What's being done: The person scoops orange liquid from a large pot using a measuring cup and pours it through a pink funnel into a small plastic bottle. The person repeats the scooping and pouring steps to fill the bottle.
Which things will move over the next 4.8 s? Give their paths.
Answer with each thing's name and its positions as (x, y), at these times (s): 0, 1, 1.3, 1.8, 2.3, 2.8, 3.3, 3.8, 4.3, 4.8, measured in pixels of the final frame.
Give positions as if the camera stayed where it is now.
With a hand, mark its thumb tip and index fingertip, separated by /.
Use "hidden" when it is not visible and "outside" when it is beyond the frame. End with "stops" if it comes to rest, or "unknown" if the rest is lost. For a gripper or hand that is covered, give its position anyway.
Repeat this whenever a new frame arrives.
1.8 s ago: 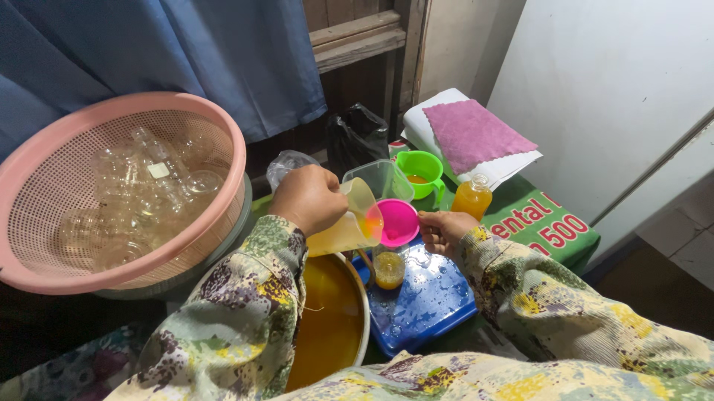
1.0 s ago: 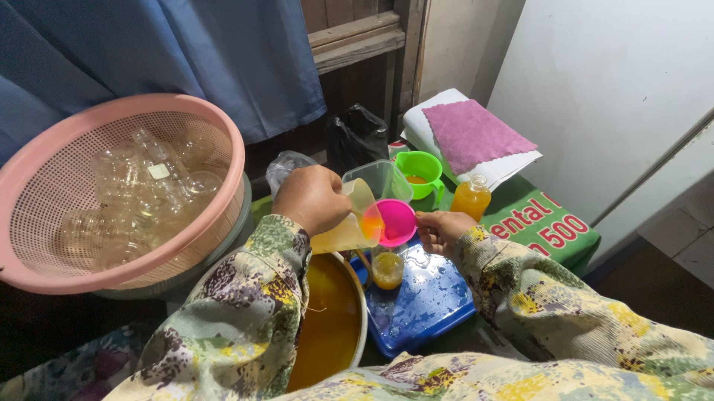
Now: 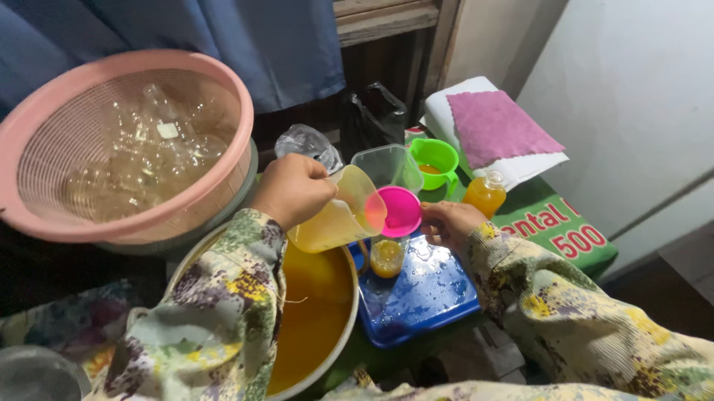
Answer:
translucent plastic measuring cup: (339, 212) (335, 232) (336, 243) (336, 265) (333, 268) (340, 266) (338, 268) (334, 259) stops
pink funnel: (396, 212) (392, 206) (389, 204) (394, 227) (396, 240) stops
small clear plastic bottle: (387, 253) (387, 253) (387, 257) (394, 289) (400, 299) stops
left hand: (327, 188)/(326, 184) (322, 206)/(319, 215) (321, 211)/(316, 223) (320, 235)/(316, 245) (317, 238)/(312, 248) (323, 240)/(317, 250) (328, 242)/(321, 246) (324, 230)/(317, 236) (330, 223)/(320, 228) (334, 224)/(325, 227)
right hand: (424, 206)/(423, 212) (417, 227)/(413, 197) (387, 274)/(389, 226) (397, 301)/(394, 249) (436, 228)/(429, 230) (424, 222)/(424, 232) stops

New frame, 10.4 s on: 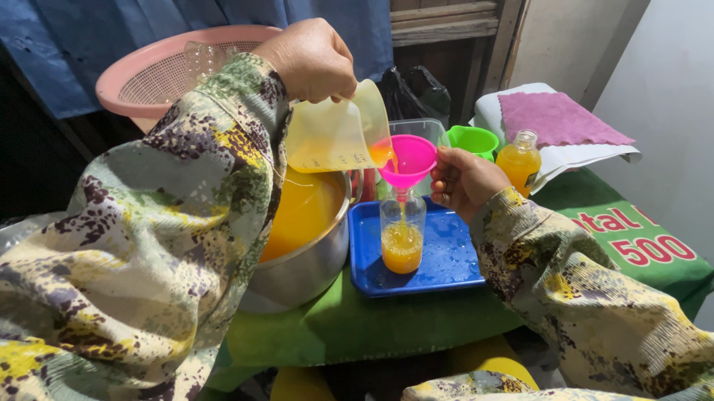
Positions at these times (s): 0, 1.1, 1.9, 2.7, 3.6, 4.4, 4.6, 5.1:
translucent plastic measuring cup: (338, 130) (339, 130) (341, 130) (344, 131) (350, 129) (366, 131) (376, 136) (392, 141)
left hand: (346, 88)/(341, 97) (348, 86)/(346, 90) (350, 88)/(348, 92) (353, 89)/(353, 91) (357, 88)/(365, 84) (375, 84)/(376, 82) (392, 92)/(379, 89) (399, 112)/(393, 109)

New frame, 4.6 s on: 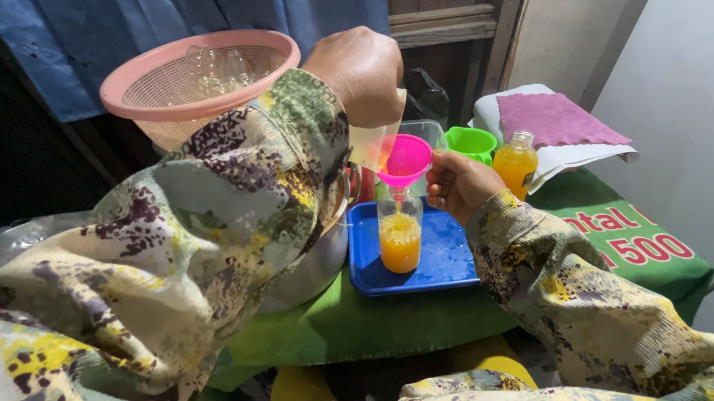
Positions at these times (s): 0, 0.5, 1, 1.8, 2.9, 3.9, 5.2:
translucent plastic measuring cup: (374, 138) (389, 143) (337, 131) (240, 193) (269, 217) (293, 158) (310, 140)
left hand: (389, 95)/(376, 93) (396, 115)/(389, 112) (321, 99)/(322, 109) (236, 180)/(226, 172) (262, 179)/(253, 187) (263, 99)/(259, 110) (308, 75)/(299, 86)
right hand: (438, 152)/(437, 167) (436, 155)/(436, 163) (437, 170)/(425, 154) (432, 160)/(421, 155) (436, 164)/(421, 155) (433, 161)/(429, 157) (432, 162)/(428, 156)

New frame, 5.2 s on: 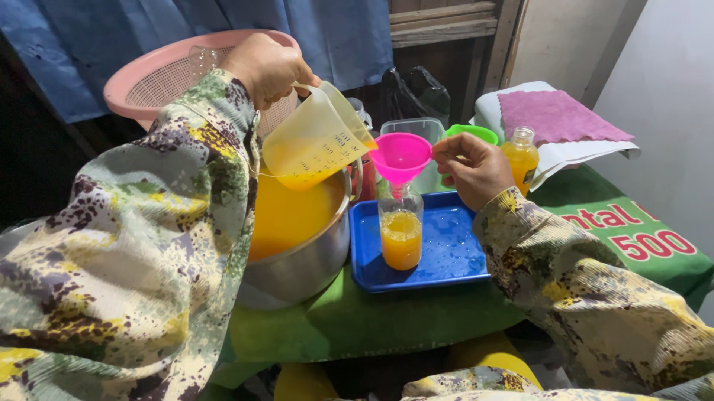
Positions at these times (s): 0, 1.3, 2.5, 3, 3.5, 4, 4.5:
left hand: (314, 74)/(305, 85) (322, 78)/(315, 79) (324, 75)/(320, 74) stops

